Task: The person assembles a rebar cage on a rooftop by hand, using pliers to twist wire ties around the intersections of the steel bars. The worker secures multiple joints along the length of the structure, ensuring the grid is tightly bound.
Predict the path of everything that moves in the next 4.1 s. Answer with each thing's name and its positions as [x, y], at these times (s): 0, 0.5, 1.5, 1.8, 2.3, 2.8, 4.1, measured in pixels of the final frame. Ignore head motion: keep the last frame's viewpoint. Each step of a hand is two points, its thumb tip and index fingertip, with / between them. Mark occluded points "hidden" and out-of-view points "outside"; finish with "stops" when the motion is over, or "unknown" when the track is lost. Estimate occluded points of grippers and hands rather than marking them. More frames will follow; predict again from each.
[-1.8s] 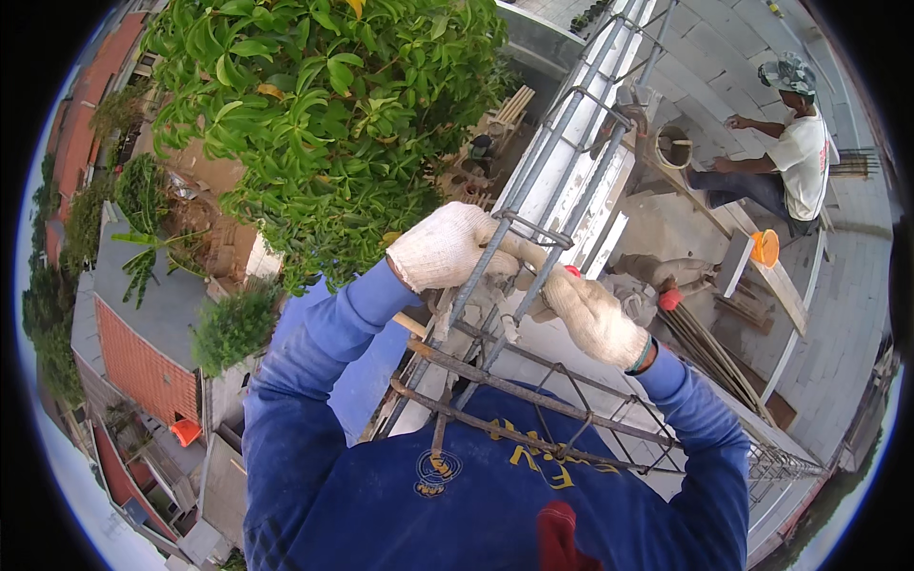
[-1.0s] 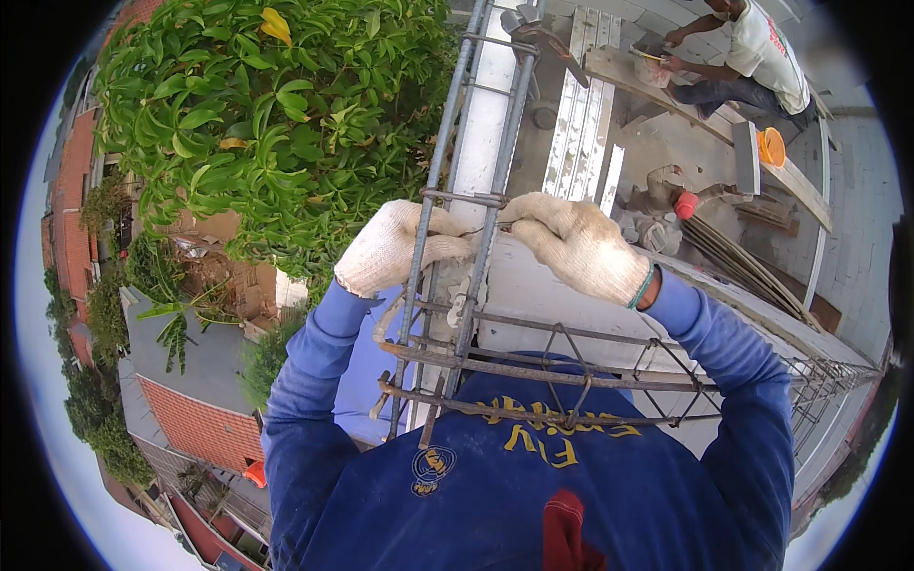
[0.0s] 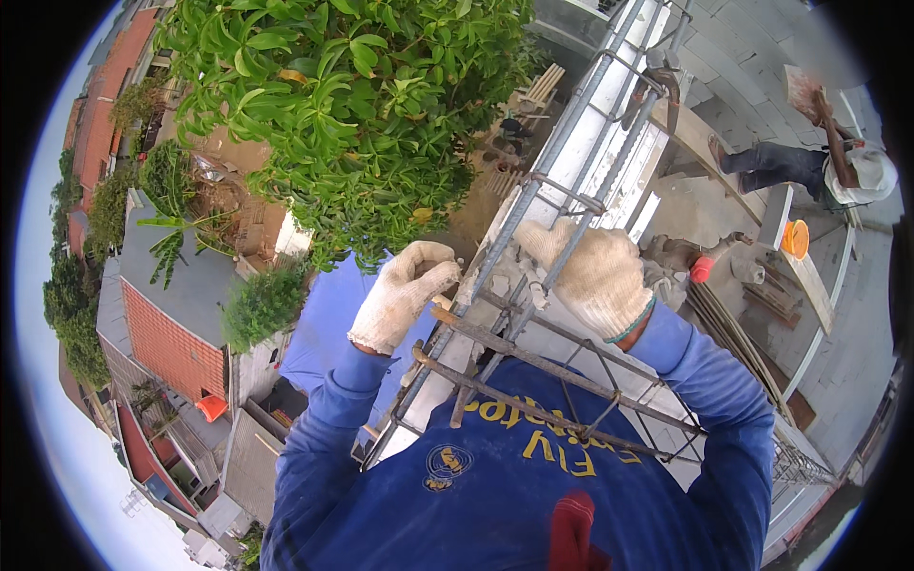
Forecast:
short thin tie wire: [486, 263] [492, 258] [503, 267] [512, 268] [539, 274] stops
left hand: [451, 268]/[457, 261] [478, 271]/[486, 247] [453, 328]/[502, 286] [482, 322]/[517, 292] [480, 307]/[509, 286] [486, 270]/[509, 273] [483, 301]/[509, 292]
right hand: [549, 256]/[524, 230] [542, 253]/[528, 237] [536, 256]/[525, 251] [541, 259]/[527, 253] [550, 271]/[538, 259] [541, 283]/[540, 252] [549, 261]/[538, 271]

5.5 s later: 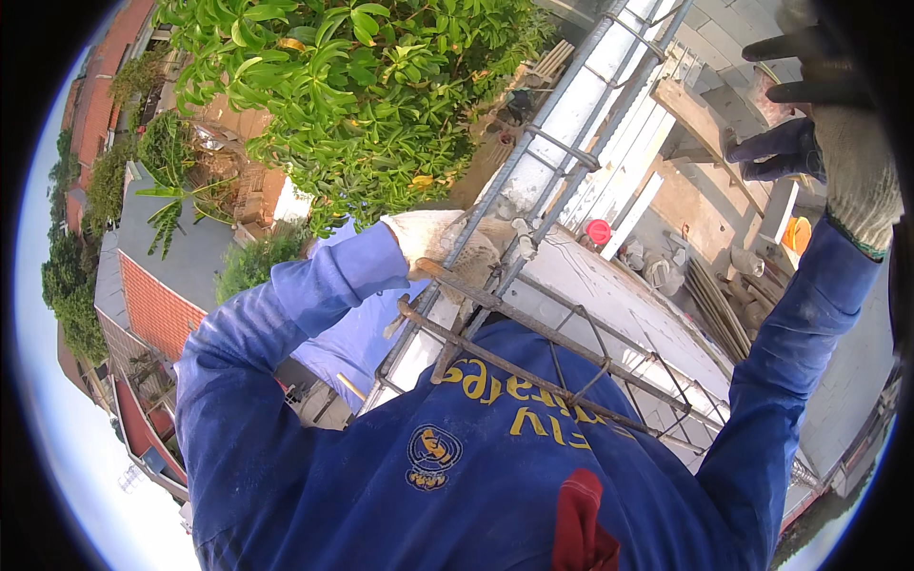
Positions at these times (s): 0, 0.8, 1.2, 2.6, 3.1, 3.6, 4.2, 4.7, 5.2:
steel pliers with orange-marked handles: hidden [582, 229] [569, 239] [563, 271] stops
short thin tie wire: [550, 246] [550, 246] [543, 239] [530, 240] [531, 237] [534, 232] [530, 236] [527, 231] [523, 233]
left hand: [477, 275]/[510, 250] [473, 258]/[500, 243] [483, 277]/[509, 257] [477, 266]/[503, 250] [487, 263]/[503, 243] [486, 261]/[504, 246] [482, 267]/[510, 253] [460, 291]/[498, 246] [450, 281]/[479, 244]

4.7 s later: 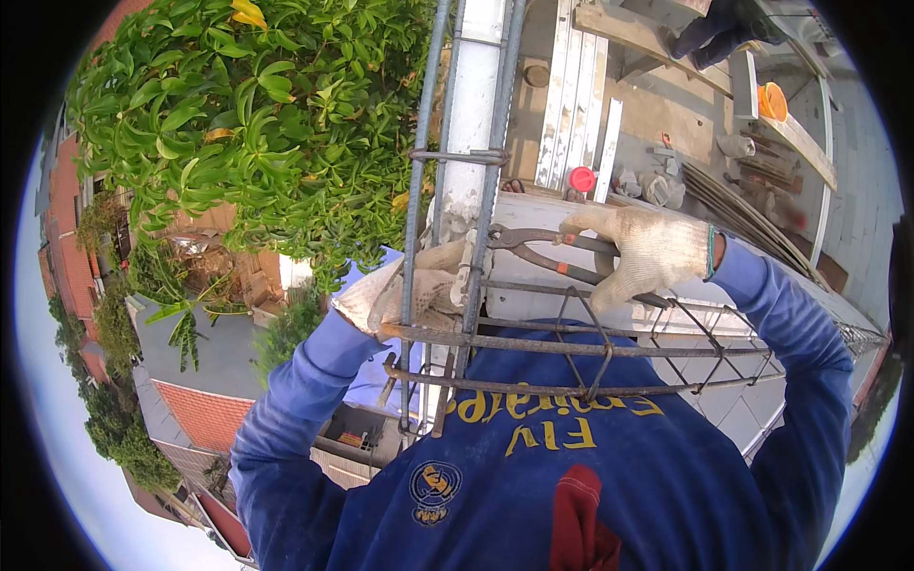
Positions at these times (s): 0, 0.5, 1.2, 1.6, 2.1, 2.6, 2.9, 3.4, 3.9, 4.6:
steel pliers with orange-marked handles: [554, 251] [553, 247] [552, 258] [544, 224] [549, 236] [551, 229] [553, 246] [555, 227] [553, 238] [643, 126]
left hand: [450, 319]/[472, 256] [439, 311]/[455, 260] [458, 277]/[469, 245] [462, 262]/[466, 233] [465, 278]/[478, 235] [450, 254]/[473, 238] [463, 269]/[479, 236] [461, 259]/[479, 230] [465, 257]/[473, 228] [455, 267]/[472, 237]
right hand: [598, 298]/[588, 243] [584, 281]/[598, 284] [609, 300]/[586, 260] [594, 253]/[598, 213] [605, 274]/[591, 221] [603, 252]/[597, 204] [594, 272]/[600, 281] [611, 240]/[598, 199] [608, 266]/[586, 215] [668, 180]/[646, 148]

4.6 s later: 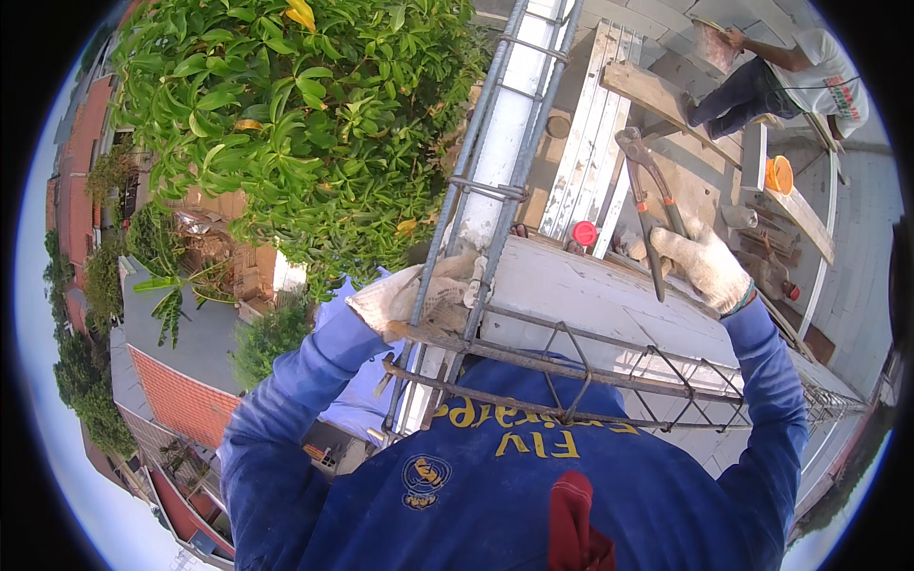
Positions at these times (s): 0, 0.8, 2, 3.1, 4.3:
steel pliers with orange-marked handles: [647, 193] [564, 62] [523, 188] stops
left hand: [458, 293]/[477, 269] [414, 279]/[428, 251] [450, 346]/[422, 288] [352, 539]/[349, 542] [350, 532]/[350, 531]
right hand: [660, 243]/[646, 212] [512, 85]/[514, 83] [457, 122]/[506, 104] [503, 103]/[521, 92] [489, 96]/[517, 80]

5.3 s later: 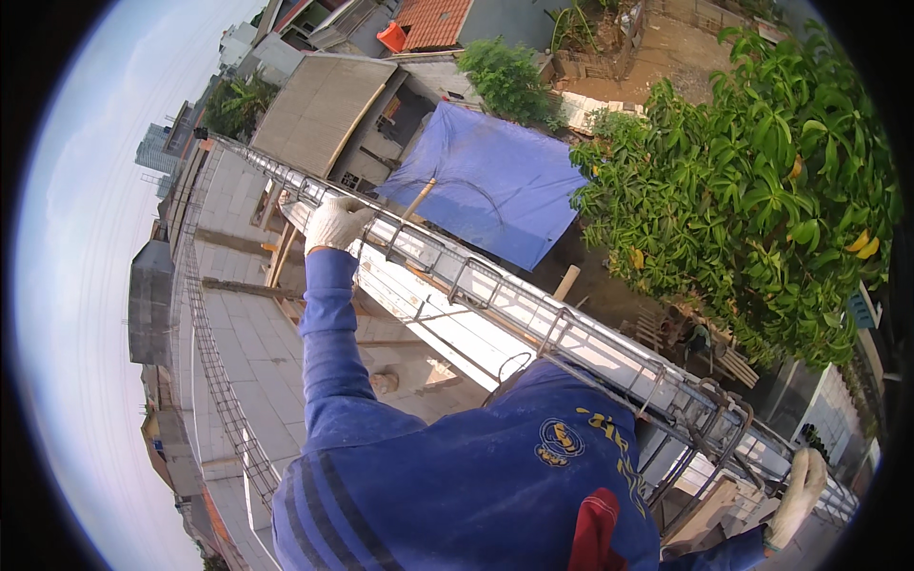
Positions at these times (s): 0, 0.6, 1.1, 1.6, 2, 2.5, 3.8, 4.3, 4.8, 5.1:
long thin tie wire: hidden hidden [426, 208] [406, 280] [380, 314] [436, 285] hidden hidden [800, 426] [834, 443]
left hand: [372, 216]/[362, 213] [372, 200]/[376, 210] [358, 193]/[350, 196] [354, 218]/[351, 220] [334, 200]/[341, 205] [455, 200]/[474, 225] [798, 310]/[800, 333] unknown
right hand: [802, 453]/[802, 464] [800, 457]/[799, 468] [803, 453]/[801, 469] [800, 457]/[800, 463] [803, 455]/[801, 467] [804, 453]/[802, 471] [793, 458]/[794, 469] [796, 444]/[793, 456] [800, 457]/[798, 451] [815, 463]/[815, 444]

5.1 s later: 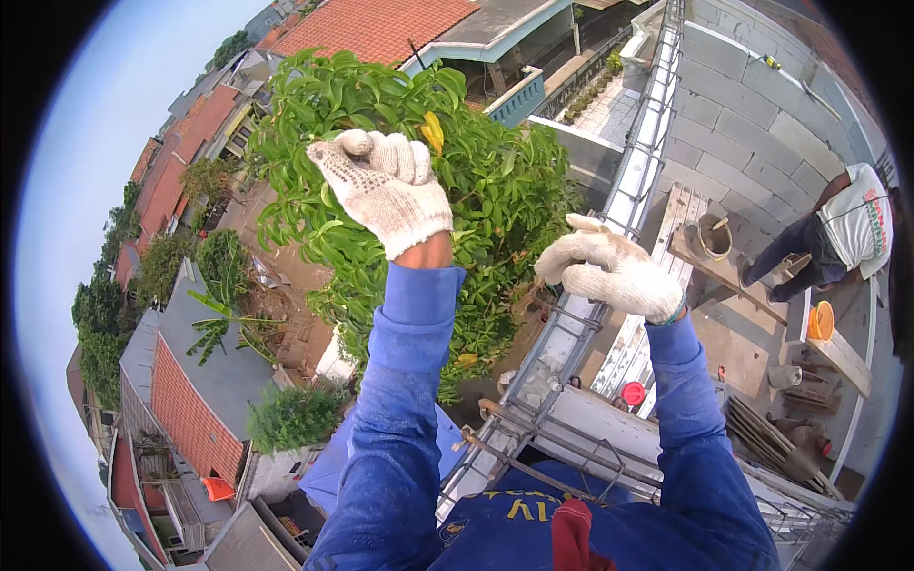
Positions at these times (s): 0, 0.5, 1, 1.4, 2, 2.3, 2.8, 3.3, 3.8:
long thin tie wire: [526, 271] [531, 279] [537, 286] [540, 292] [539, 315] [538, 310] [534, 301] [455, 251] [495, 156]
left hand: [308, 149]/[358, 153] [558, 221]/[573, 240] [589, 247]/[594, 244] [593, 247]/[593, 229] [594, 254]/[598, 235] [601, 255]/[604, 232] [548, 214]/[555, 199] [310, 253]/[327, 218] [380, 237]/[404, 217]
right hand: [560, 280]/[549, 273] [517, 331]/[506, 301] [583, 374]/[577, 319] [510, 423]/[503, 377] [502, 391]/[495, 374] [507, 404]/[505, 376] [514, 406]/[510, 365] [488, 290]/[475, 294] [614, 86]/[598, 91]

